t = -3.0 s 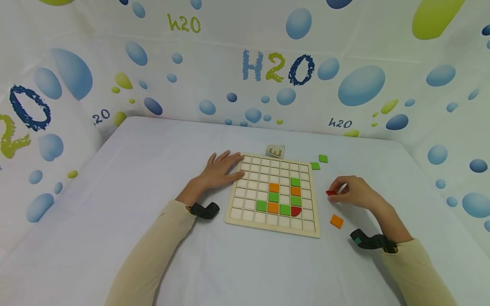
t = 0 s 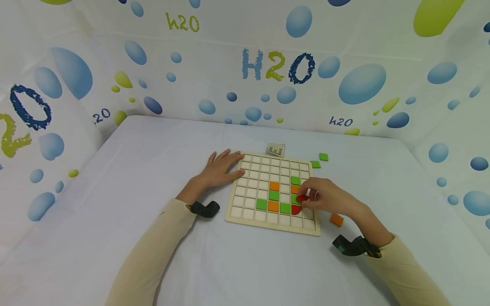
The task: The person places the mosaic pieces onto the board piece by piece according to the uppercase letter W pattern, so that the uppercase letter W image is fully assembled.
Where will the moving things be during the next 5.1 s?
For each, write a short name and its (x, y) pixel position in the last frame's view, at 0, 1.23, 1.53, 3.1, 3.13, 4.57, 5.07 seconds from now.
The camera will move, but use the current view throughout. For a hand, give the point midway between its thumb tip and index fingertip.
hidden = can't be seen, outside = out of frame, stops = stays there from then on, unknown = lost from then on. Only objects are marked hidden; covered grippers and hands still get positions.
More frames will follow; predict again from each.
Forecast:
red quarter-circle tile: (302, 199) (281, 202) (276, 202) (254, 204) (254, 204) (251, 200) (250, 200)
right hand: (294, 201) (272, 205) (269, 205) (246, 208) (246, 208) (240, 205) (239, 206)

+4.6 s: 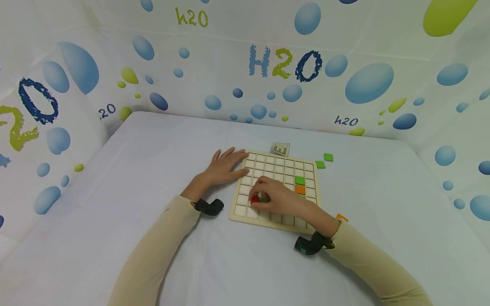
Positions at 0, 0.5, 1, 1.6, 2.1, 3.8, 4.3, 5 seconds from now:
right hand: (244, 204) (244, 204) (243, 204) (247, 204) (244, 207) (281, 190) (294, 180) (305, 174)

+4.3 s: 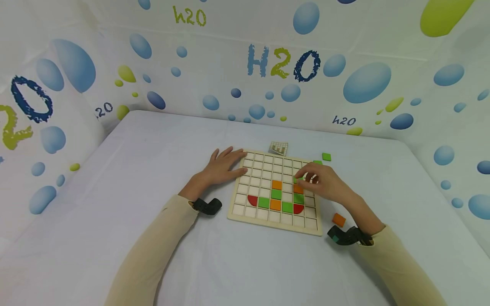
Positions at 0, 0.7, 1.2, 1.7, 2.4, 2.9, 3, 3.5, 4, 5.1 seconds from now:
green square tile: (318, 162) (318, 162) (318, 162) (319, 162) (320, 164) (320, 165) (320, 165) (320, 168) (318, 170) (304, 176)
right hand: (291, 181) (303, 174) (310, 171) (315, 167) (314, 165) (314, 166) (314, 166) (313, 169) (312, 171) (297, 176)

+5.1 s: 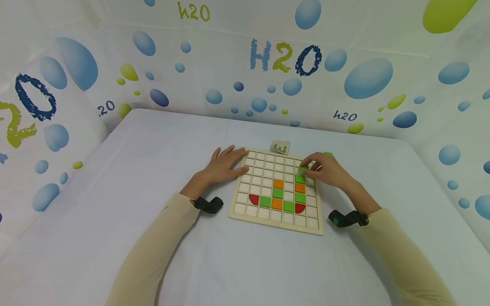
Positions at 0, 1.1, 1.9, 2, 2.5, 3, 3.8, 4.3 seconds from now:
green square tile: (303, 169) (289, 166) (281, 164) (280, 164) (275, 165) (268, 167) (259, 168) (258, 167)
right hand: (297, 169) (283, 167) (275, 165) (274, 165) (269, 166) (262, 167) (254, 169) (254, 170)

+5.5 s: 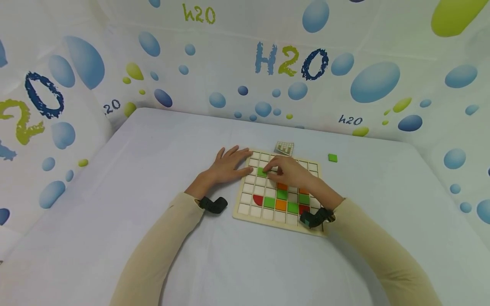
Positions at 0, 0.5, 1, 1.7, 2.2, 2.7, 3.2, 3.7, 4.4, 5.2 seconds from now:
right hand: (260, 174) (270, 171) (281, 168) (295, 165) (302, 164) (310, 163) (319, 163) (324, 162) stops

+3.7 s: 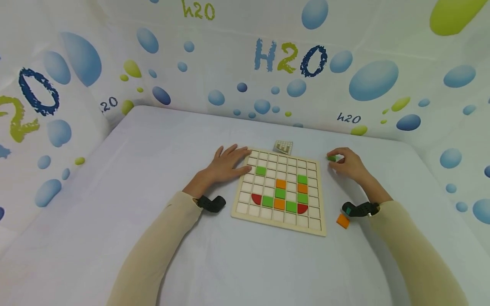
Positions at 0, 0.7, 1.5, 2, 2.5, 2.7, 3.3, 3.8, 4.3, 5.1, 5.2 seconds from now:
green square tile: (332, 158) (330, 160) (330, 157) (330, 156) (325, 158) (322, 158) (314, 161) (309, 161) (305, 164) (294, 171) (292, 171)
right hand: (323, 160) (322, 161) (322, 158) (321, 159) (316, 160) (313, 161) (304, 165) (298, 167) (294, 169) (283, 178) (281, 178)

